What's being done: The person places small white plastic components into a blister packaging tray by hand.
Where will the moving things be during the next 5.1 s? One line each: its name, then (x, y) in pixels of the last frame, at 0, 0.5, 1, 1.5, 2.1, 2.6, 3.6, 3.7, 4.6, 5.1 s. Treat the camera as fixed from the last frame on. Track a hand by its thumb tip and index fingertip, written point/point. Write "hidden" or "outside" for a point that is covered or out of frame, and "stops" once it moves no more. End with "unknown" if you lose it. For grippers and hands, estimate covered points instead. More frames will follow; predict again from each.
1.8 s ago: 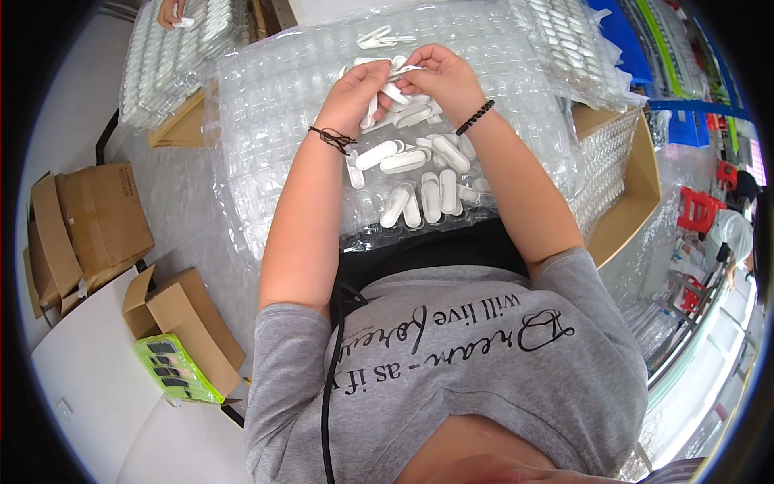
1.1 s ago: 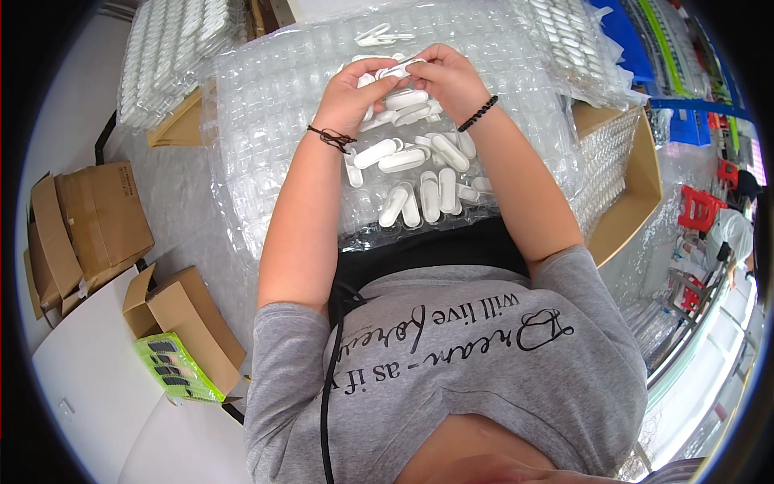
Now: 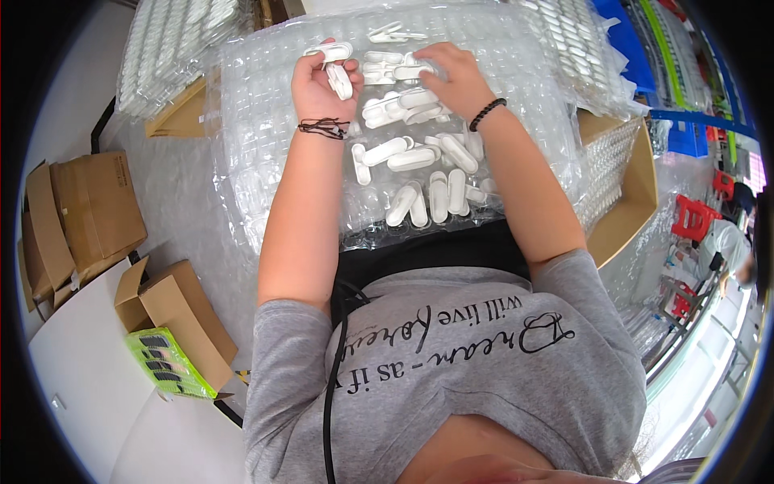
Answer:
bunch of white plastic pieces: (340, 81) (369, 85) (362, 90) (365, 85) (373, 89) (377, 92) (373, 103) (374, 101) (328, 68) (312, 65)
white oval plastic piece: (330, 51) (396, 56) (375, 55) (383, 61) (400, 60) (392, 64) (390, 75) (385, 70) (309, 58) (304, 60)
white oval plastic piece: (412, 71) (426, 53) (379, 46) (404, 53) (415, 56) (399, 70) (394, 84) (391, 80) hidden hidden
white oval plastic piece: hidden hidden hidden hidden hidden hidden hidden hidden (389, 71) (404, 60)
left hand: (319, 55)/(332, 44) (390, 63)/(388, 52) (366, 52)/(362, 52) (387, 67)/(382, 55) (396, 69)/(397, 58) (395, 72)/(394, 57) (393, 72)/(401, 61) (392, 65)/(396, 53) (329, 50)/(314, 42) (325, 59)/(312, 45)
right hand: (424, 71)/(421, 57) (421, 53)/(423, 47) (424, 77)/(400, 71) (416, 60)/(411, 53) (419, 59)/(412, 40) (405, 75)/(405, 67) (404, 79)/(402, 73) (409, 67)/(402, 61) (389, 78)/(379, 71) (402, 69)/(400, 59)

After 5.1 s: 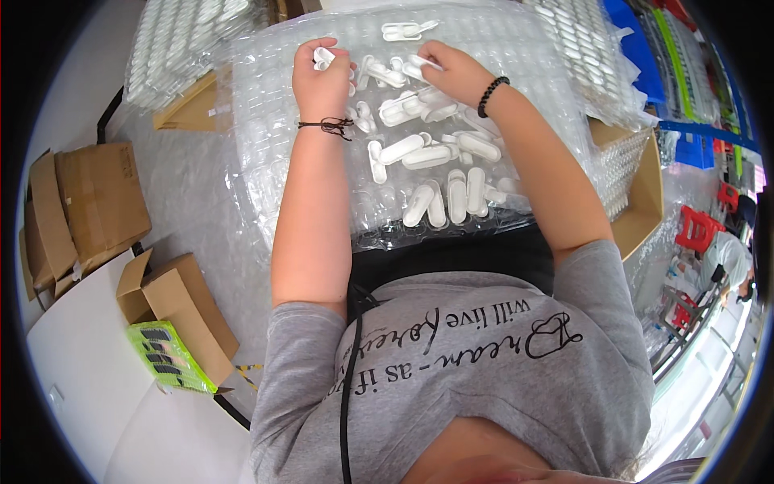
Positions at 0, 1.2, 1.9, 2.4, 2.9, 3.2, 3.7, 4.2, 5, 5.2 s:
bunch of white plastic pieces: (331, 64) outside hidden hidden hidden hidden hidden hidden hidden hidden
white oval plastic piece: (424, 64) (440, 57) (381, 69) (395, 69) (408, 77) (402, 81) (420, 82) (428, 89) (422, 83) (416, 78)
white oval plastic piece: hidden hidden (434, 107) (437, 76) (427, 74) (431, 70) (427, 73) (421, 77) (447, 77) (465, 58)
left hand: (345, 59)/(332, 43) outside (390, 73)/(383, 71) (399, 78)/(393, 65) (400, 80)/(403, 70) (409, 87)/(399, 57) (412, 88)/(405, 51) (407, 78)/(417, 68) (406, 77)/(412, 72) (396, 71)/(403, 68)
right hand: (422, 73)/(420, 63) (441, 64)/(435, 53) (438, 116)/(432, 106) (434, 75)/(437, 68) (430, 81)/(419, 68) (423, 91)/(418, 59) (429, 93)/(415, 60) (432, 95)/(417, 57) (440, 81)/(438, 74) (457, 74)/(446, 59)

